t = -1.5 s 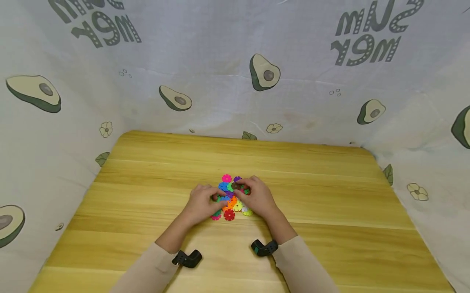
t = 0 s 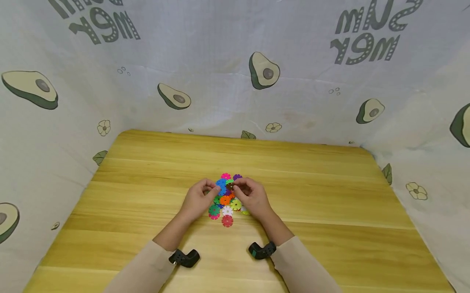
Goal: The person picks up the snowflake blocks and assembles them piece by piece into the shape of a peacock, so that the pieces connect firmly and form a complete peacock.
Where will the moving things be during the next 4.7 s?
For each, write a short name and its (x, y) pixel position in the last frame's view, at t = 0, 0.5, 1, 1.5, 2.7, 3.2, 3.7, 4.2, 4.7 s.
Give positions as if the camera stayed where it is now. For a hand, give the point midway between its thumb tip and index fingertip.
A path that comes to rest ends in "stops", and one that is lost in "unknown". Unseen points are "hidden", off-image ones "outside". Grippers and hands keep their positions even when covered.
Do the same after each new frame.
light blue snowflake block: (222, 189) (223, 189) (226, 183) (219, 175) (224, 181) (225, 183) (225, 181) (218, 176) (219, 179)
brown snowflake block: (231, 186) (231, 186) (232, 180) (219, 166) (230, 175) (231, 177) (230, 174) (216, 167) (216, 171)
purple snowflake block: (228, 193) (228, 193) (228, 193) (225, 190) (233, 181) (232, 181) (232, 179) (223, 168) (223, 171)
left hand: (227, 190) (228, 188) (231, 182) (224, 177) (229, 181) (231, 183) (229, 181) (223, 177) (224, 174)
right hand: (241, 187) (241, 187) (241, 182) (234, 193) (241, 185) (242, 186) (242, 182) (243, 196) (242, 196)

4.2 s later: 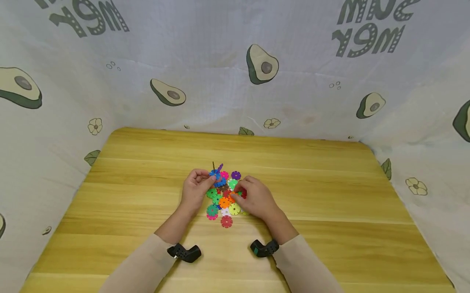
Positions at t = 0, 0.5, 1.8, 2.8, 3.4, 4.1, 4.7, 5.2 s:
light blue snowflake block: (215, 175) (217, 178) (223, 185) (220, 180) (221, 180) (222, 183) (222, 183) (220, 180)
brown snowflake block: (214, 166) (213, 170) (216, 177) (213, 173) (214, 174) (216, 175) (215, 177) (209, 178)
orange snowflake block: (231, 197) (233, 193) (231, 183) (225, 175) (226, 175) (228, 176) (228, 178) (220, 171)
light green snowflake block: (233, 185) (233, 185) hidden (232, 185) (231, 180) (229, 182) (228, 184) (224, 174)
left hand: (221, 177) (222, 173) (230, 180) (225, 175) (225, 176) (228, 177) (231, 180) (223, 174)
right hand: (242, 195) (240, 195) (242, 185) (239, 187) (242, 183) (239, 187) (238, 188) (249, 178)

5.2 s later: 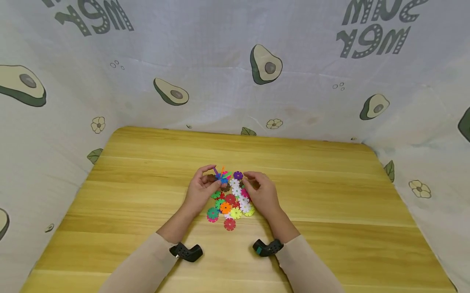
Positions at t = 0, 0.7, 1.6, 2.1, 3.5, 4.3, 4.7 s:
white snowflake block: (235, 184) (234, 185) (234, 183) (233, 184) (226, 180) (226, 185) (226, 188)
white snowflake block: (236, 191) hidden hidden hidden (234, 185) (231, 187) (238, 177)
right hand: (251, 179) (243, 191) (244, 186) (243, 187) (240, 185) (237, 188) (245, 178)

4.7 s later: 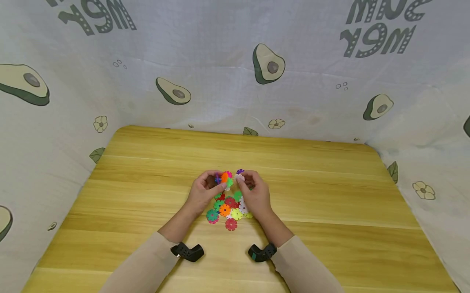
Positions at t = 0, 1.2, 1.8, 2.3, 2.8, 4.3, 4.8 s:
white snowflake block: (239, 177) (234, 180) (226, 171) stops

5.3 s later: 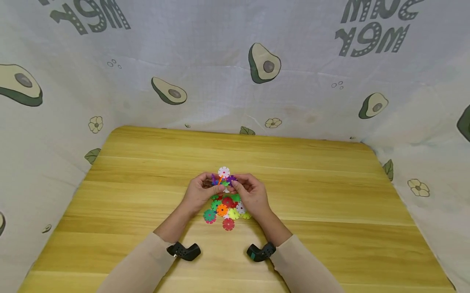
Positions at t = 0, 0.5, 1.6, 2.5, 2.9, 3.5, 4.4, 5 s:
purple snowflake block: (214, 179) (205, 174) (204, 176) (208, 178) (208, 180) hidden hidden hidden
orange snowflake block: (220, 180) (210, 173) (209, 173) (214, 176) (213, 178) (207, 178) (207, 176) hidden
light green snowflake block: (225, 183) (217, 173) (216, 174) (220, 179) (219, 181) (212, 175) (210, 172) (209, 171)
white snowflake block: (226, 190) (222, 177) (220, 177) (225, 181) (224, 185) (219, 176) (219, 174) (215, 169)
white snowflake block: (224, 173) (209, 165) (206, 165) (212, 169) (212, 170) (201, 173) stops
purple snowflake block: (231, 179) (221, 167) (219, 166) (225, 172) (225, 173) (212, 167) (210, 167) (205, 164)
orange snowflake block: (222, 210) (222, 210) (227, 192) (231, 181) (229, 182) (224, 171) (223, 168) (217, 162)
green snowflake block: (216, 206) (216, 206) (216, 206) (216, 206) (216, 206) (216, 206) (220, 194) (228, 186)
left hand: (230, 183) (223, 174) (224, 175) (228, 178) (229, 179) (223, 175) (222, 172) (218, 171)
right hand: (241, 181) (238, 182) (234, 190) (242, 180) (241, 182) (235, 186) (228, 196) (235, 188)

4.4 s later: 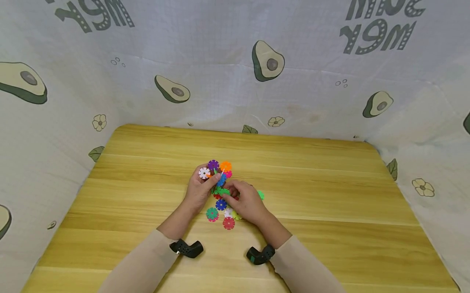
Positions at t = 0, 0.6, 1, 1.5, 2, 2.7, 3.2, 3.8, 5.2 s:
light blue snowflake block: (221, 180) (221, 177) (221, 174) (222, 173) (217, 168) (217, 168) (217, 170) (218, 171) (211, 168)
white snowflake block: (222, 173) (218, 167) (217, 166) (217, 166) (209, 168) (210, 171) (210, 172) (210, 173) (203, 168)
white snowflake block: (204, 173) (201, 172) (203, 175) (205, 176) (213, 185) (220, 185) (220, 187) (222, 188) (208, 186)
purple snowflake block: (213, 165) (208, 162) (206, 165) (205, 167) (204, 175) hidden hidden hidden (197, 176)
orange snowflake block: (225, 166) (220, 160) (216, 158) (214, 159) (202, 165) (202, 172) (202, 173) (202, 175) (196, 167)
green snowflake block: (223, 192) (231, 184) (231, 184) (232, 182) (236, 180) (234, 180) (232, 180) (231, 180) (220, 183)
dark blue snowflake block: (221, 204) (221, 204) (221, 204) (221, 204) (221, 204) (221, 204) (221, 204) (221, 204) (229, 189)
left hand: (225, 171) (221, 169) (221, 170) (222, 169) (221, 169) (222, 173) (224, 173) (225, 173) (216, 169)
right hand: (231, 194) (238, 187) (239, 186) (240, 184) (245, 179) (244, 178) (241, 180) (241, 180) (232, 191)

